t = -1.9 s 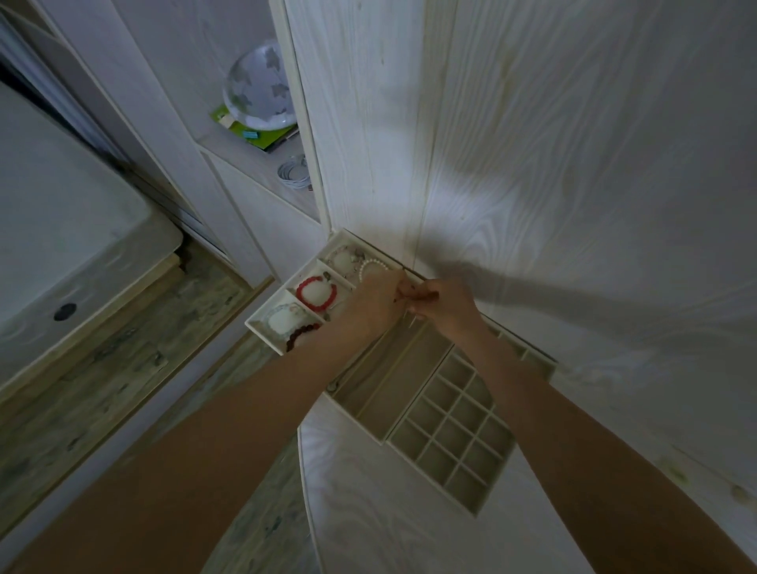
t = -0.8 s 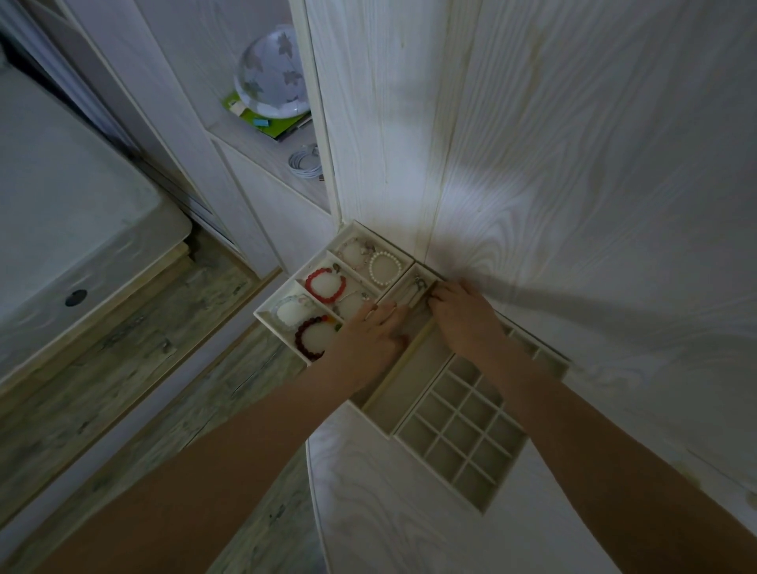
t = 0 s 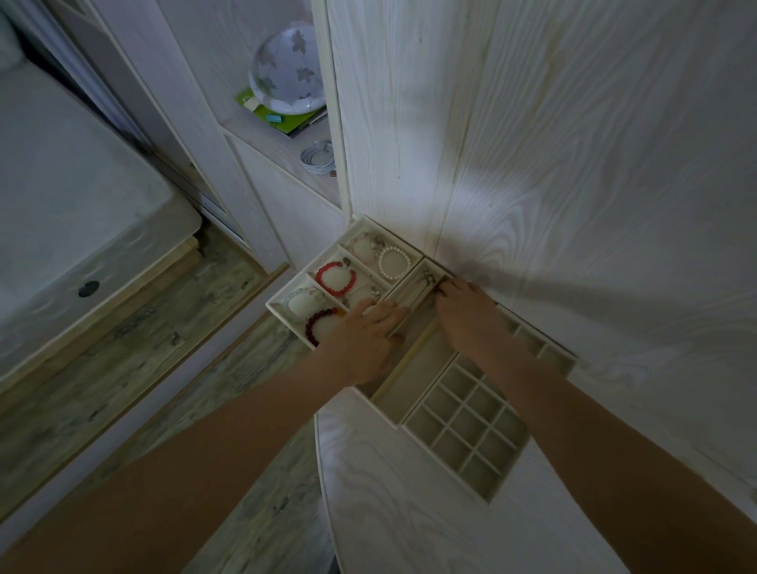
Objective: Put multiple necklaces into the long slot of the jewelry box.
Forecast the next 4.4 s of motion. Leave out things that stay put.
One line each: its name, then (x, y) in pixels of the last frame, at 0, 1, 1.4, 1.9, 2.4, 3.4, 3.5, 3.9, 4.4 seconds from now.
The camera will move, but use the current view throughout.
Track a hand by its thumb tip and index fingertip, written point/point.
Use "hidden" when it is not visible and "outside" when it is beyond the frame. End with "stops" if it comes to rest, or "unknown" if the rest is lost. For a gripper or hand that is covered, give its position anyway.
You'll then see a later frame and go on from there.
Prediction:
thin silver chain necklace: (416, 308) (416, 313) (417, 316) (395, 329) stops
thin necklace with dark pendant: hidden hidden hidden hidden hidden (694, 534) (721, 527) (710, 546) (720, 545)
left hand: (390, 362)/(392, 349) (383, 369)/(390, 352) (392, 346)/(411, 325) (408, 346)/(412, 330) (575, 454)/(570, 454) (634, 517)/(659, 523) (639, 514)/(658, 519) (626, 508)/(639, 536) (620, 470)/(617, 519)
right hand: (445, 308)/(436, 294) (446, 309)/(446, 303) (435, 311)/(436, 308) (455, 330)/(449, 323) (635, 492)/(619, 460) (750, 542)/(752, 548) outside outside outside

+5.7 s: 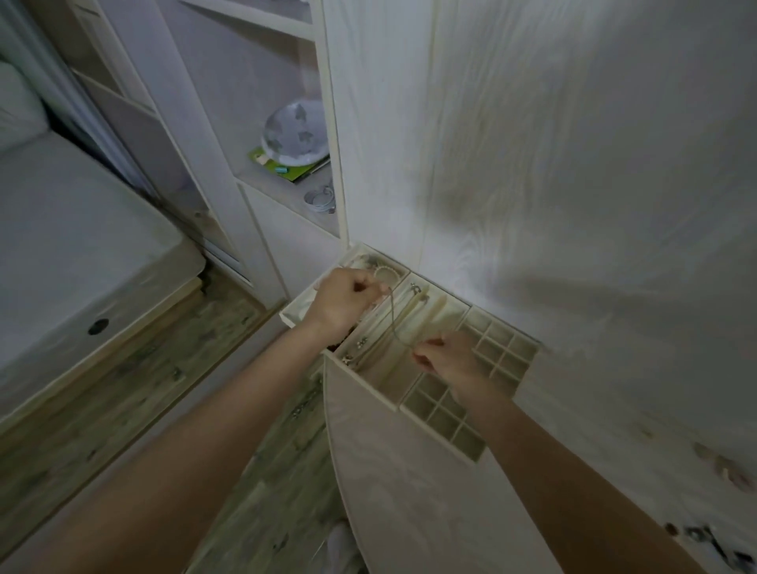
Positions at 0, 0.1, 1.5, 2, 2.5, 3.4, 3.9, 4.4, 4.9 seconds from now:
thin necklace with dark pendant: (394, 325) (394, 324) (390, 327) (397, 335) (400, 337) stops
left hand: (386, 283)/(385, 297) (387, 278)/(386, 290) (400, 288)/(403, 295) (420, 290)/(427, 291) (435, 284)/(436, 288) (396, 332)/(407, 309) (374, 377)/(410, 309) (379, 376)/(414, 311) (374, 370)/(415, 308)
right hand: (418, 353)/(420, 357) (408, 355)/(417, 360) (390, 339)/(389, 334) (410, 308)/(410, 304) (420, 306)/(424, 299) (437, 293)/(431, 294) (436, 292)/(432, 295) (438, 301)/(431, 302) (428, 313)/(427, 310)

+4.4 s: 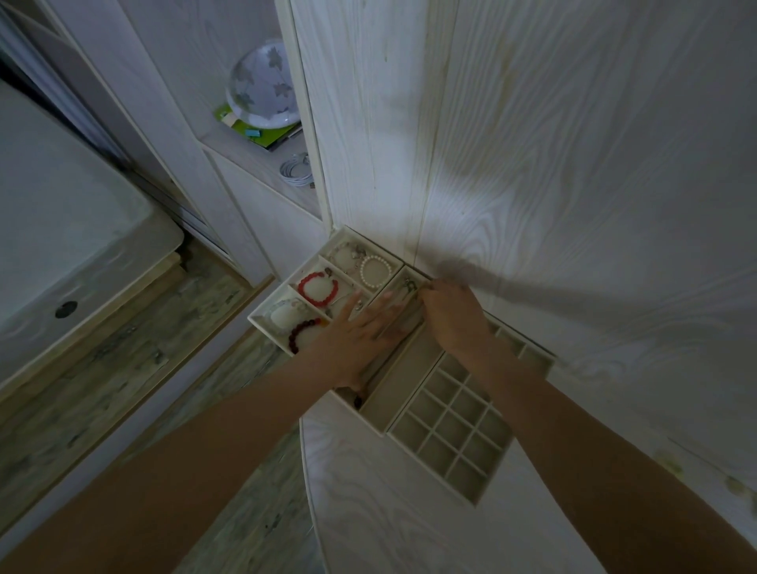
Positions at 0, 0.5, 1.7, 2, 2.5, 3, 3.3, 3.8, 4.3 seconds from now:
left hand: (365, 392)/(407, 317) (359, 386)/(408, 314) (364, 394)/(402, 334) (358, 392)/(394, 330) (354, 394)/(392, 328) (362, 390)/(395, 329) (365, 377)/(397, 330) (443, 368)/(452, 360) (672, 572)/(669, 549)
right hand: (436, 305)/(428, 305) (423, 318)/(422, 312) (426, 320)/(423, 319) (422, 334)/(421, 331) (423, 317)/(419, 307) (426, 324)/(424, 321) (422, 320)/(422, 313) (497, 375)/(487, 356) outside/(702, 573)

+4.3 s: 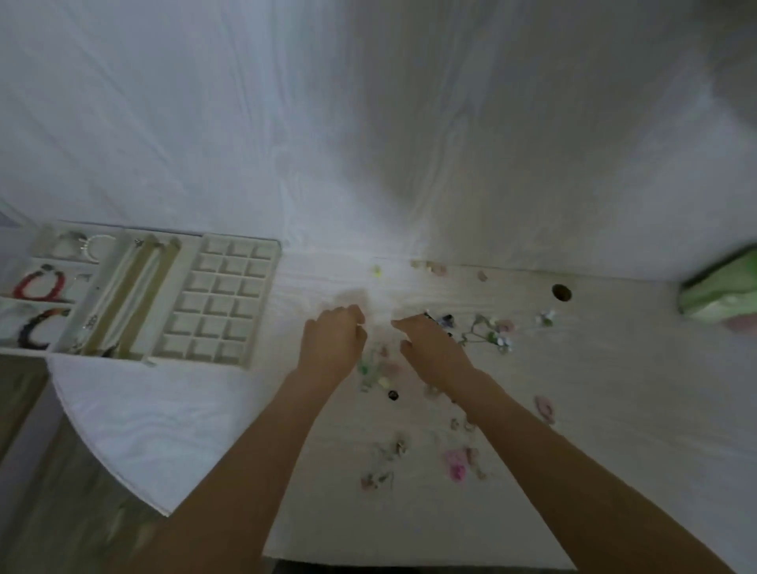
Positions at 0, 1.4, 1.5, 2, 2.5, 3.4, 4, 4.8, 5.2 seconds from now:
fine shiny silver necklace: hidden (455, 360) (458, 348) (426, 305) (281, 297) (133, 277) (160, 273) stops
left hand: (355, 319)/(360, 312) (454, 363)/(448, 355) (457, 349)/(457, 352) (399, 288)/(403, 298) (257, 300)/(257, 310) (96, 300)/(100, 320) (124, 305)/(131, 319) (123, 307)/(137, 321) (122, 313)/(131, 326)
right hand: (406, 339)/(392, 317) (458, 346)/(462, 347) (470, 330)/(471, 329) (468, 277)/(461, 282) (307, 267)/(308, 279) (168, 241)/(157, 242) (172, 244)/(177, 253) (176, 251)/(178, 254) (167, 263)/(179, 261)

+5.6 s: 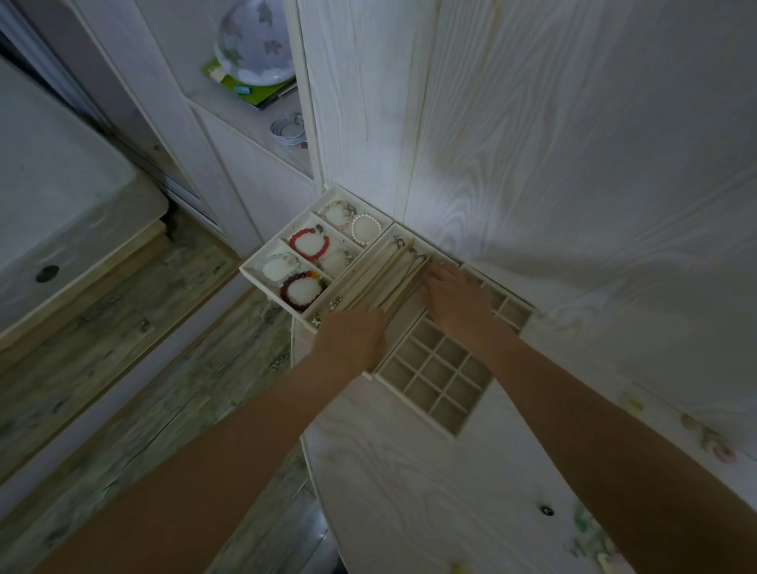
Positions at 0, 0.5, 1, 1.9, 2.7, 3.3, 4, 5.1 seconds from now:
left hand: (377, 324)/(371, 325) (385, 336)/(382, 283) (374, 338)/(380, 280) (362, 339)/(384, 325) (390, 330)/(407, 306) (647, 492)/(647, 485) outside/(717, 556) outside
right hand: (428, 287)/(425, 273) (422, 297)/(418, 288) (423, 289)/(420, 275) (426, 290)/(424, 272) (438, 301)/(434, 277) (701, 520)/(681, 477) outside outside

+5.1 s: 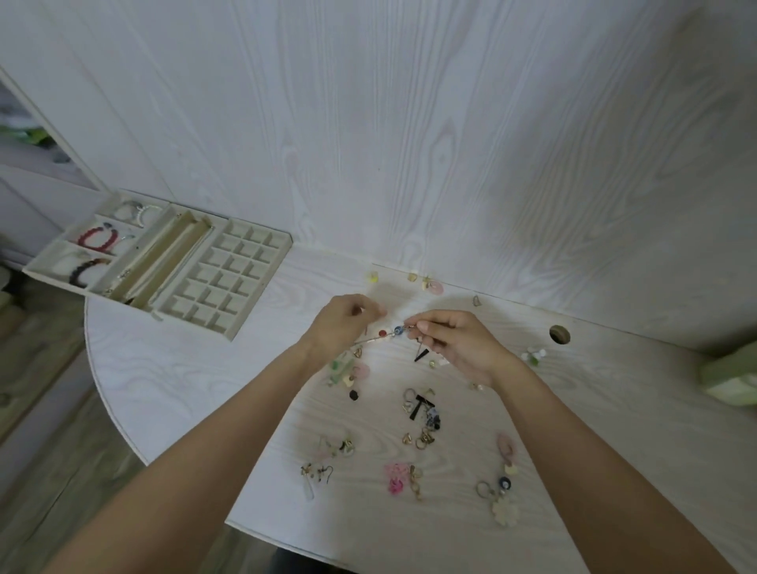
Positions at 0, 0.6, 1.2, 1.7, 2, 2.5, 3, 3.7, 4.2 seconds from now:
long silver necklace with small charm: (381, 336) (363, 299) (282, 261) (178, 242) (147, 236) (142, 245) (164, 252) (167, 261) (171, 246)
left hand: (385, 307)/(386, 315) (353, 281)/(361, 285) (245, 227)/(254, 227) (100, 211)/(103, 207) (66, 240)/(64, 235) (59, 244)/(66, 241) (107, 253)/(109, 249) (118, 258)/(118, 251) (125, 251)/(127, 247)
right hand: (417, 327)/(404, 323) (374, 309)/(370, 313) (301, 239)/(298, 246) (219, 234)/(218, 246) (208, 210)/(204, 215) (189, 211)/(188, 216) (196, 199)/(195, 198) (195, 190)/(189, 194) (192, 181)/(182, 185)

